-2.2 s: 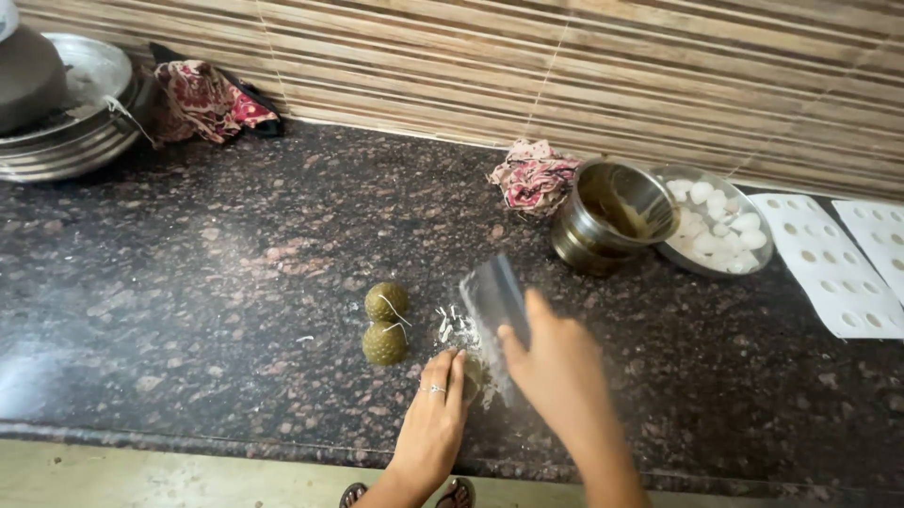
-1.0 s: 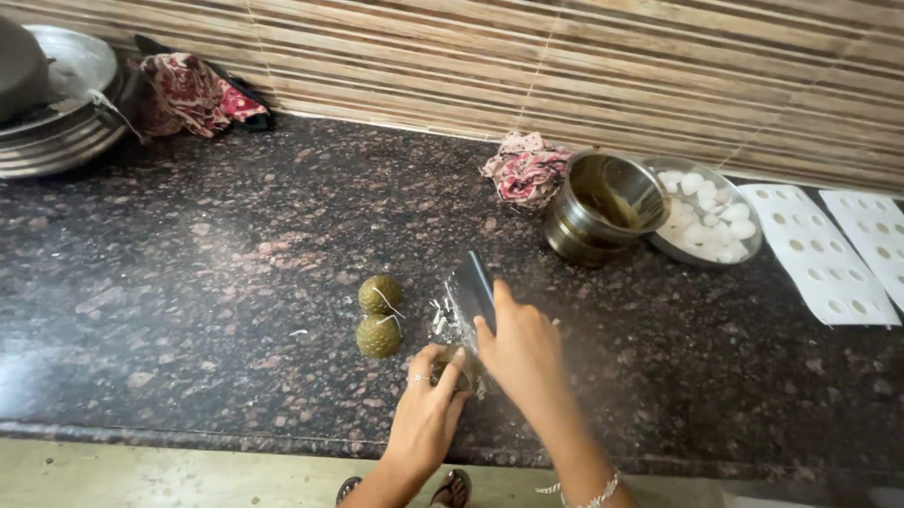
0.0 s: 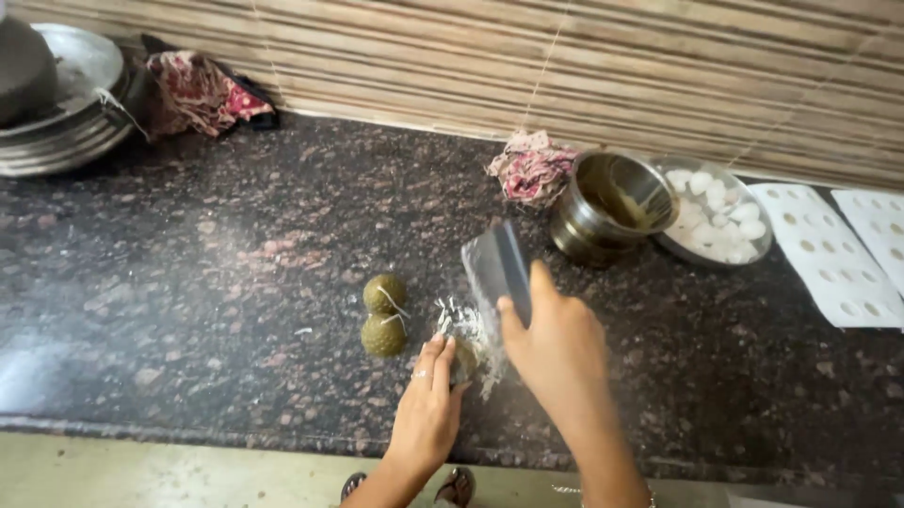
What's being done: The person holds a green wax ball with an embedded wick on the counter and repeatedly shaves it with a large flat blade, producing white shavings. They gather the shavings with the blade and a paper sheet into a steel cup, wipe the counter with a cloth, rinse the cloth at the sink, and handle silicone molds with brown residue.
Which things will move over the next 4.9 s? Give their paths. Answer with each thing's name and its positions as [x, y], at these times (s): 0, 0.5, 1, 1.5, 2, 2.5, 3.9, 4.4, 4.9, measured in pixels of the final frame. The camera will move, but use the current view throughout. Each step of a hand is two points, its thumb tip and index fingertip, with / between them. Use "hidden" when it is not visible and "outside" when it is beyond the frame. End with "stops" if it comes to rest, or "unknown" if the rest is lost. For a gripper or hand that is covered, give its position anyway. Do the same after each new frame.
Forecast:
flat metal scraper with gray handle: [497, 289] [470, 294] [469, 300] [485, 294] [512, 279] [492, 283] [485, 308] [509, 282] [583, 340]
left hand: [458, 386]/[447, 341] [459, 385]/[448, 341] [460, 384]/[446, 341] [458, 384]/[443, 341] [458, 382]/[444, 340] [460, 383]/[446, 340] [463, 390]/[428, 338] [458, 391]/[429, 336] [442, 372]/[449, 332]
right hand: [498, 304]/[521, 281] [485, 312]/[507, 292] [478, 316]/[496, 285] [492, 305]/[512, 288] [510, 296]/[534, 274] [491, 298]/[513, 285] [486, 297]/[506, 280] [515, 277]/[536, 259] [587, 332]/[607, 314]

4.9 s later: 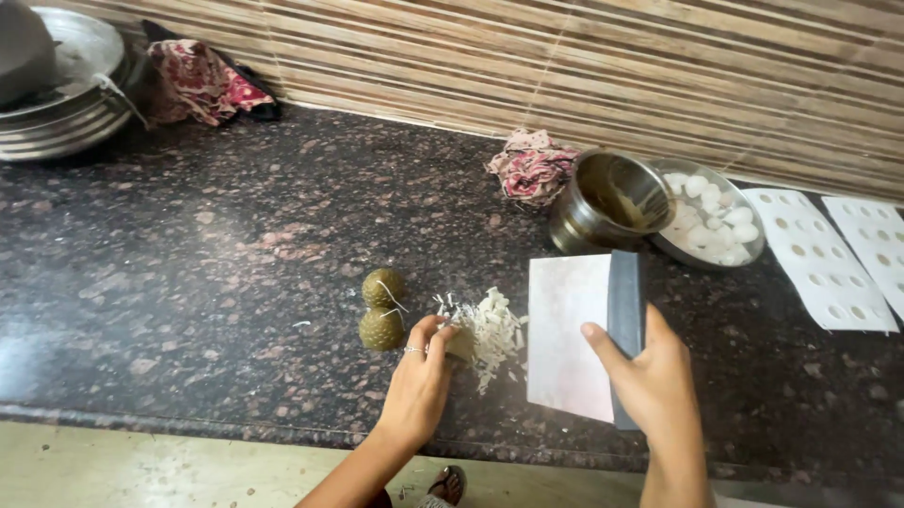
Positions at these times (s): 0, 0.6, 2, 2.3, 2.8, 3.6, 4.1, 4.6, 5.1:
flat metal scraper with gray handle: [582, 336] [549, 343] [551, 365] [543, 355] [551, 352] [486, 328] [482, 305] [491, 286] [507, 275]
green wax ball with wick: [455, 346] [464, 359] [454, 361] stops
left hand: [441, 366]/[449, 327] [474, 375]/[446, 357] [471, 384]/[443, 335] [455, 388]/[442, 344] [455, 394]/[440, 347] [453, 387]/[440, 349] [450, 386]/[439, 351] [445, 394]/[437, 354] [442, 388]/[436, 356]
right hand: [586, 328]/[606, 311] [551, 337]/[568, 322] [552, 367]/[606, 356] [549, 355]/[600, 351] [549, 349]/[576, 336] [500, 333]/[522, 311] [487, 316]/[510, 287] [501, 288]/[526, 266] [503, 275]/[532, 257]

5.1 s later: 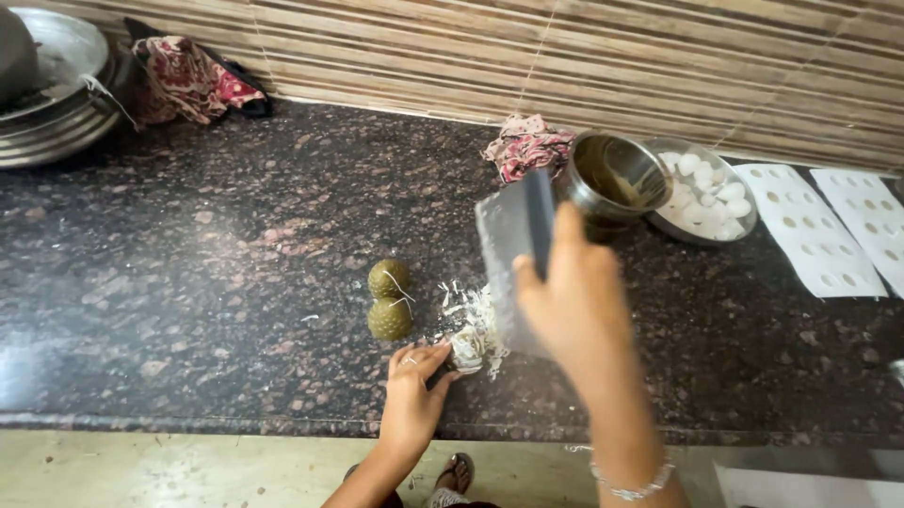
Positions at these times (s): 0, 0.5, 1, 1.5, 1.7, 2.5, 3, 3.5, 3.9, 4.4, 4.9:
flat metal scraper with gray handle: [517, 260] [477, 274] [477, 293] [484, 298] [531, 271] [501, 283] [517, 278] [494, 279] [482, 282] [482, 302] [487, 288]
left hand: [454, 375]/[446, 344] [454, 375]/[447, 347] [454, 375]/[447, 349] [454, 374]/[448, 349] [454, 376]/[447, 348] [452, 378]/[444, 352] [453, 376]/[447, 348] [447, 376]/[448, 357] [442, 375]/[448, 358] [438, 375]/[447, 365] [432, 383]/[445, 363]
right hand: [513, 260]/[541, 241] [495, 287]/[513, 258] [487, 308]/[500, 282] [493, 308]/[511, 275] [533, 279]/[565, 245] [513, 284]/[542, 251] [519, 288]/[553, 249] [500, 289]/[523, 259] [488, 287]/[511, 262] [487, 296]/[515, 260] [499, 289]/[528, 253]

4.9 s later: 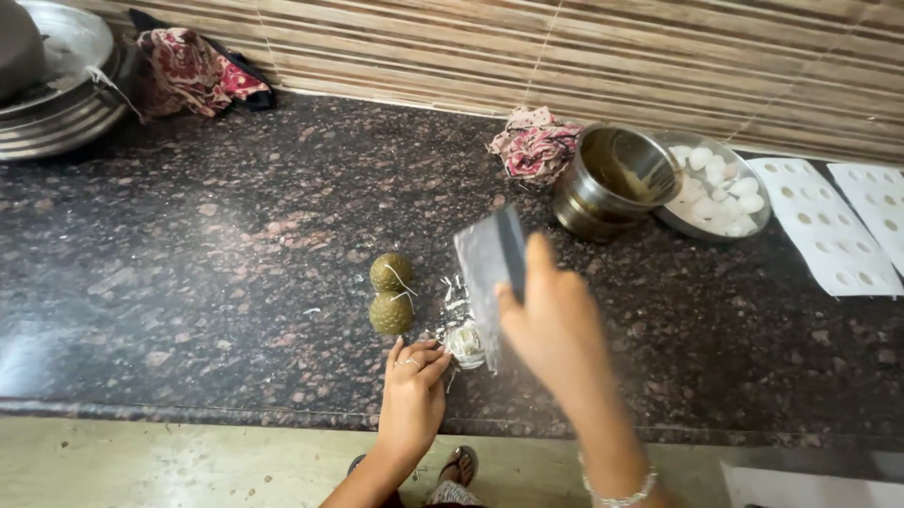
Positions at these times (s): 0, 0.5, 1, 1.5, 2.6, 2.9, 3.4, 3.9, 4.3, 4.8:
flat metal scraper with gray handle: [490, 282] [527, 285] [466, 298] [462, 310] [466, 309] [464, 309] [489, 295] [447, 327] [449, 322] [461, 303]
left hand: [434, 376]/[448, 356] [448, 368]/[439, 329] [440, 369]/[439, 367] [436, 375]/[436, 375] [426, 386]/[433, 381] [426, 386]/[436, 382] [428, 387]/[438, 387] [425, 392]/[438, 389] [426, 398]/[439, 395] [427, 398]/[440, 399]
right hand: [502, 283]/[532, 247] [530, 283]/[559, 251] [478, 311]/[494, 283] [476, 325]/[484, 298] [476, 324]/[488, 295] [474, 324]/[489, 290] [494, 310]/[513, 281] [463, 342]/[472, 304] [467, 336]/[472, 301] [477, 327]/[484, 291]

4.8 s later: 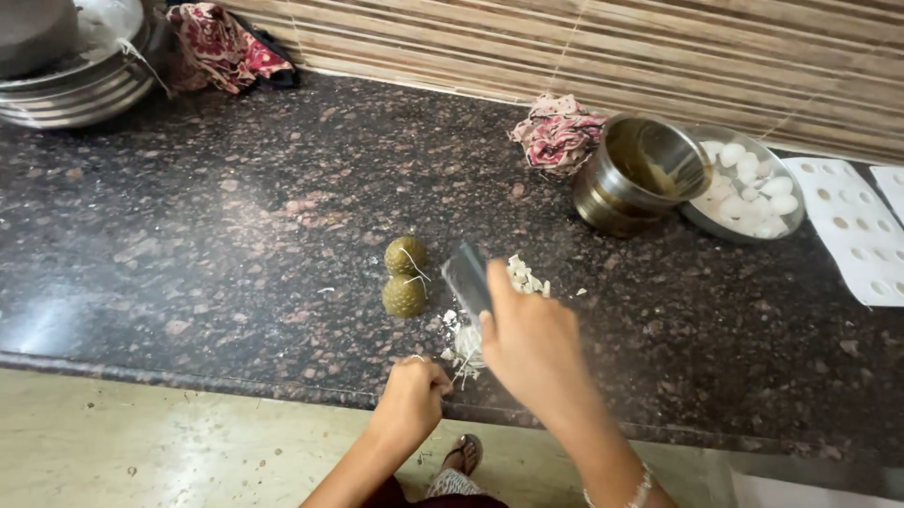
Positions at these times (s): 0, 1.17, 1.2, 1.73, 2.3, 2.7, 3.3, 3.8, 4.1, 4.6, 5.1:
flat metal scraper with gray handle: [470, 291] [453, 316] [460, 303] [477, 295] [458, 308] [503, 324] [563, 331] [565, 332] [521, 323] [482, 300] [482, 298]
left hand: [432, 385]/[445, 387] [436, 384]/[443, 388] [435, 386]/[445, 389] [429, 388]/[434, 392] [435, 389]/[440, 392] [429, 393]/[434, 396] [480, 367]/[458, 348] [467, 367]/[456, 369] [463, 372]/[459, 357] [455, 369]/[462, 368] [456, 369]/[470, 371]
right hand: [485, 316]/[495, 280] [474, 334]/[480, 296] [476, 330]/[482, 290] [494, 320]/[503, 271] [473, 328]/[482, 285] [513, 327]/[527, 284] [567, 328]/[597, 283] [565, 329]/[595, 285] [528, 325]/[553, 295] [496, 321]/[507, 295] [494, 322]/[507, 275]

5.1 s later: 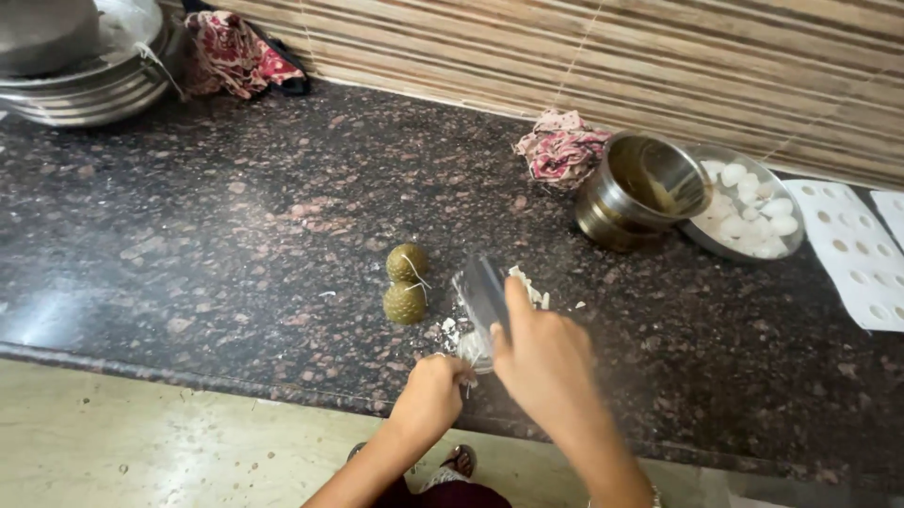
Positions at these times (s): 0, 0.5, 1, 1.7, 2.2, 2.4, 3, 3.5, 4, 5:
flat metal scraper with gray handle: [484, 305] [495, 303] [472, 317] [484, 315] [483, 328] [565, 310] [672, 397] [663, 378] [635, 356] [635, 356]
green wax ball with wick: [475, 351] [480, 347] [474, 350] [479, 352] [473, 350] [482, 348] [511, 307] [530, 300] [522, 312] [362, 213]
steel cup: [641, 190] [641, 190] [641, 190] [641, 190] [641, 190] [641, 190] [641, 190] [641, 190] [641, 190] [483, 190]
left hand: [456, 375]/[470, 378] [454, 375]/[470, 377] [452, 378]/[471, 376] [453, 379]/[472, 378] [455, 377]/[468, 376] [466, 357]/[460, 355] [521, 278]/[521, 285] [501, 287]/[504, 287] [508, 293]/[504, 299] [315, 164]/[340, 168]
right hand: [496, 329]/[510, 283] [507, 328]/[518, 285] [489, 340]/[496, 304] [497, 336]/[502, 293] [499, 337]/[504, 291] [565, 310]/[583, 277] [674, 386]/[697, 366] [665, 365]/[693, 347] [650, 292]/[709, 250] [496, 223]/[511, 179]

